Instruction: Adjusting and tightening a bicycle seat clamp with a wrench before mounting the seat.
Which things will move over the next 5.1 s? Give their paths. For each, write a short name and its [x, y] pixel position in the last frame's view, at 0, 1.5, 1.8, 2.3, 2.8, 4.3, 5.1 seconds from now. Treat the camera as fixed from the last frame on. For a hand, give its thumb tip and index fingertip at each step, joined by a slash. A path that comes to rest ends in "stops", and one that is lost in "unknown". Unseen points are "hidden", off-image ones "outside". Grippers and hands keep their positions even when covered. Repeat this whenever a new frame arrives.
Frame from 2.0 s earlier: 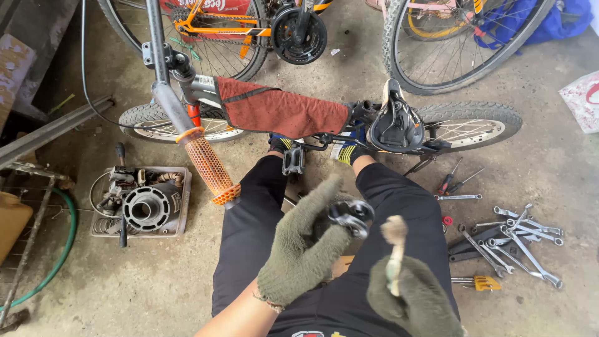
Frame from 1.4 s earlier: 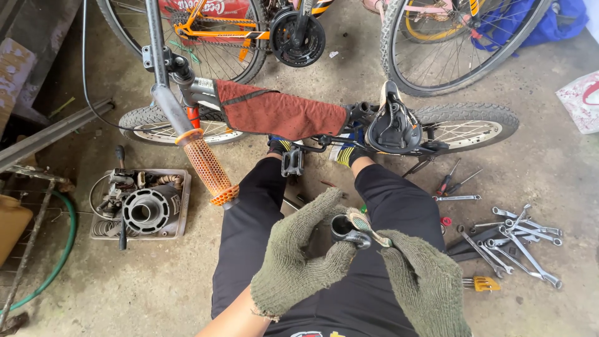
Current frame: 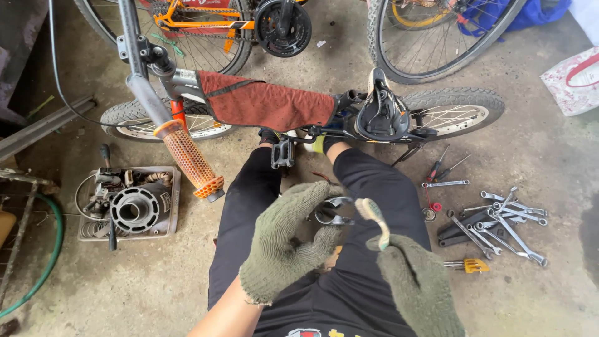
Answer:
black and silver metal seat clamp: [332, 212] [332, 222] [329, 218] [316, 213] [312, 193] [347, 195] [348, 192]
old white and green toothbrush: [380, 224] [345, 213] [350, 210] [351, 197] [328, 210] [349, 234] [344, 215]
left hand: [336, 240]/[335, 191] [333, 225]/[345, 209] [329, 222]/[341, 208] [315, 218]/[322, 203] [305, 197]/[314, 180] [346, 200]/[343, 177] [346, 196]/[343, 176]
right hand: [387, 259]/[375, 246] [347, 238]/[345, 223] [350, 233]/[349, 221] [347, 221]/[346, 209] [328, 236]/[326, 224] [354, 238]/[346, 246] [345, 235]/[337, 234]

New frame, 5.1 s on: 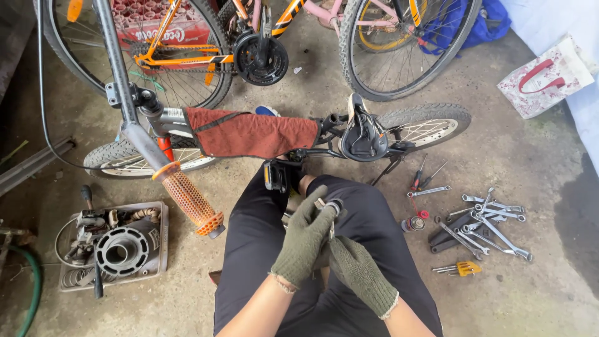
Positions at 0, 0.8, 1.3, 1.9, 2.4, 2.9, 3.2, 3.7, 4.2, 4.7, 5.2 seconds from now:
black and silver metal seat clamp: [332, 207] [327, 199] [327, 202] [319, 195] [335, 204] [337, 206] [335, 213] [340, 216] [335, 211] [335, 217] [336, 218]
old white and green toothbrush: [331, 229] [333, 241] [330, 236] [336, 225] [351, 227] [354, 227] [355, 223] [342, 205] [344, 228] [353, 226] [353, 229]
left hand: [331, 211]/[326, 192] [327, 209]/[319, 176] [326, 216]/[313, 178] [322, 208]/[301, 171] [337, 220]/[317, 177] [340, 221]/[321, 178] [339, 225]/[318, 182] [344, 227]/[330, 188] [338, 226]/[324, 184] [341, 230]/[321, 190] [340, 231]/[320, 191]
right hand: [335, 249]/[327, 249] [344, 246]/[326, 265] [333, 254]/[321, 262] [340, 242]/[340, 225] [350, 233]/[352, 219] [354, 236]/[354, 220] [354, 239]/[356, 222] [346, 243]/[345, 227] [342, 245]/[339, 229] [352, 241]/[353, 226] [355, 245]/[355, 228]

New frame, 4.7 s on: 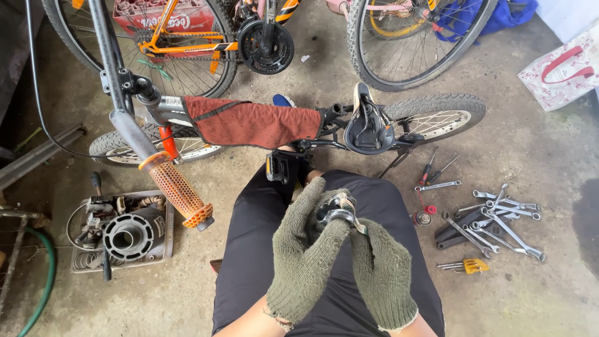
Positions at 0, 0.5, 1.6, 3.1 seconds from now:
left hand: [343, 227]/[323, 185] [342, 229]/[322, 186] [347, 241]/[326, 185] [319, 222]/[336, 183]

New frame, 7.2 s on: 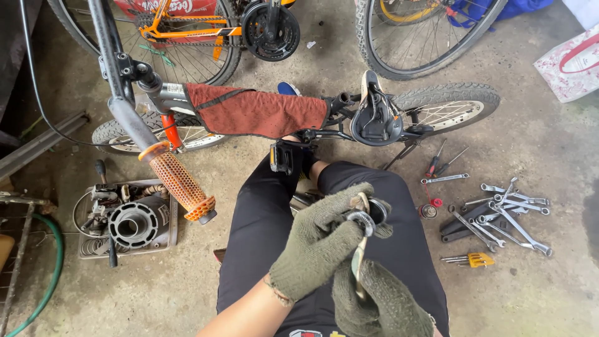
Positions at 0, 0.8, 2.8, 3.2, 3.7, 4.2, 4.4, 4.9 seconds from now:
black and silver metal seat clamp: [367, 216] [363, 215] [353, 195] [293, 154] [312, 175] [341, 179] [334, 170] [343, 179]
old white and green toothbrush: [360, 246] [363, 254] [361, 239] [359, 230] [335, 193] [347, 198] [342, 202] [357, 211]
left hand: [356, 231]/[365, 196] [354, 228]/[365, 185] [341, 206]/[349, 178] [288, 158]/[287, 142] [306, 175]/[314, 160] [338, 184]/[337, 165] [330, 179]/[327, 157] [341, 195]/[335, 165]
right hand: [259, 229]/[237, 323] [373, 282]/[369, 310] [368, 257]/[370, 295] [356, 232]/[335, 247] [337, 221]/[330, 206] [344, 220]/[346, 199] [342, 227]/[342, 209] [360, 228]/[360, 204]

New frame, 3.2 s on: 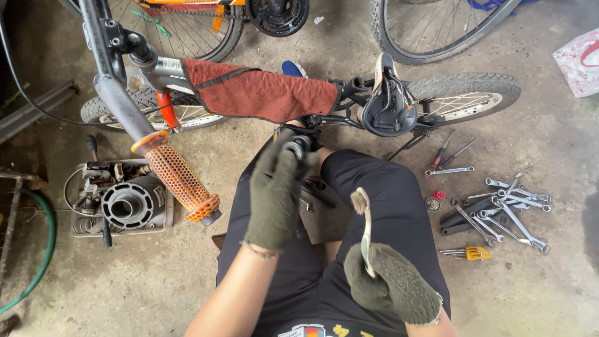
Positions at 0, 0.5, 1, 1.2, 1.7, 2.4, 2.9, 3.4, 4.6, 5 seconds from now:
black and silver metal seat clamp: [297, 147] [317, 169] [348, 176] [341, 167] [353, 179] [371, 203] [365, 210] [371, 220] [365, 221] [351, 209]
old white and green toothbrush: [366, 232] [339, 188] [353, 195] [348, 200] [365, 211] [383, 226] [379, 228] [382, 234] [374, 236] [351, 244]
left hand: [292, 152]/[290, 133] [309, 170]/[318, 153] [345, 181]/[344, 160] [338, 176]/[334, 151] [351, 197]/[345, 163] [374, 228]/[363, 181] [367, 235]/[356, 184] [372, 244]/[367, 194] [367, 245]/[356, 189] [343, 230]/[344, 178]
right hand: [363, 234]/[340, 248] [341, 218]/[334, 202] [349, 218]/[352, 196] [347, 227]/[348, 207] [367, 230]/[369, 205] [376, 243]/[384, 221] [375, 255]/[380, 230] [377, 259]/[383, 236] [369, 250]/[373, 232] [345, 277]/[335, 265]

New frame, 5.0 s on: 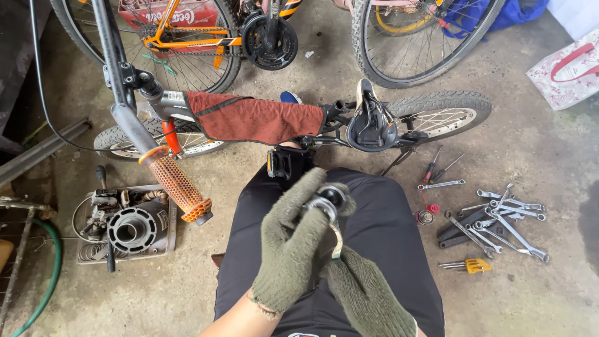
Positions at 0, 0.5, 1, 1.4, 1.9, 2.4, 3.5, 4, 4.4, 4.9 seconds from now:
black and silver metal seat clamp: [327, 200] [346, 229] [334, 216] [304, 190] [299, 171] [317, 183] [386, 131] [378, 163] [370, 193] [359, 238]
old white and green toothbrush: [337, 242] [341, 252] [346, 265] [381, 275] [344, 199] hidden hidden hidden hidden hidden
black and white bicycle saddle: [372, 122] [372, 122] [372, 122] [372, 122] [372, 122] [372, 122] [366, 111] [362, 113] [337, 180] [315, 239]
left hand: [320, 217]/[321, 174] [339, 245]/[346, 190] [333, 239]/[331, 186] [312, 196]/[305, 167] [295, 173]/[299, 156] [323, 185]/[308, 156] [350, 143]/[334, 133] [350, 143]/[344, 136] [311, 186]/[314, 174] [301, 205]/[319, 199]

